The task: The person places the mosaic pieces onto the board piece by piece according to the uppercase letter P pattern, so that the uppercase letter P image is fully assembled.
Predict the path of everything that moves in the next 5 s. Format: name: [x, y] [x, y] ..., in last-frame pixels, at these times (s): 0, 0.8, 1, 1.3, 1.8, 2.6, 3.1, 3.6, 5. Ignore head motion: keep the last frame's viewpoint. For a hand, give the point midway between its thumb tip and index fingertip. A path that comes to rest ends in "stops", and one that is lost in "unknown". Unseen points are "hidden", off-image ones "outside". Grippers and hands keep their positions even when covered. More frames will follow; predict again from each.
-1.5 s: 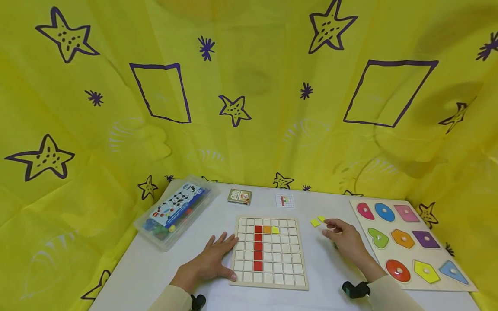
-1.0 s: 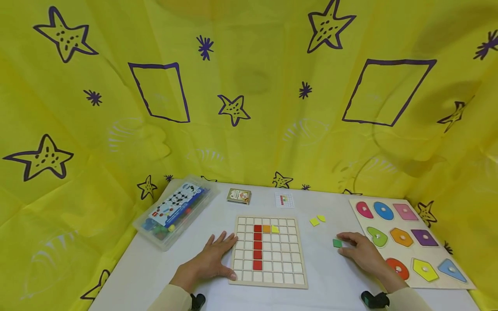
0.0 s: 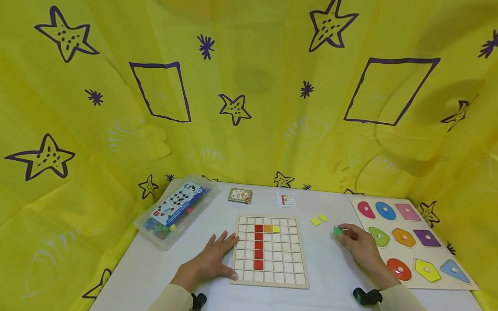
green square tile: [338, 231] [308, 225] [300, 226] [288, 226] [270, 238] [267, 245] stops
right hand: [343, 233] [315, 227] [306, 227] [293, 228] [275, 239] [272, 247] [271, 246] [292, 229] [330, 222]

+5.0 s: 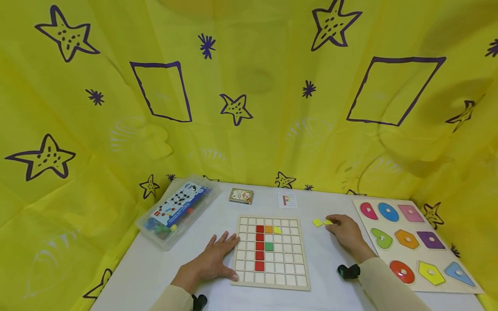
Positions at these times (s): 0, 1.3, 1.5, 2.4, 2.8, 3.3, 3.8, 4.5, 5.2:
yellow quarter-circle tile: [328, 222] [312, 226] [305, 228] [279, 245] stops
right hand: [332, 223] [315, 226] [308, 228] [281, 246] [281, 247] [281, 244] [287, 237] [322, 222] [322, 226]

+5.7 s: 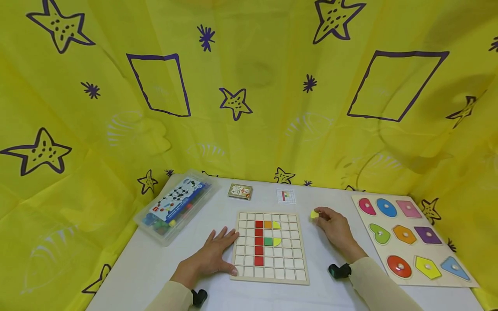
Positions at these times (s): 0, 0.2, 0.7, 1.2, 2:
yellow square tile: [314, 214] [311, 213] [299, 215] [285, 223] [277, 233]
right hand: [320, 216] [317, 214] [304, 215] [290, 223] [282, 234]

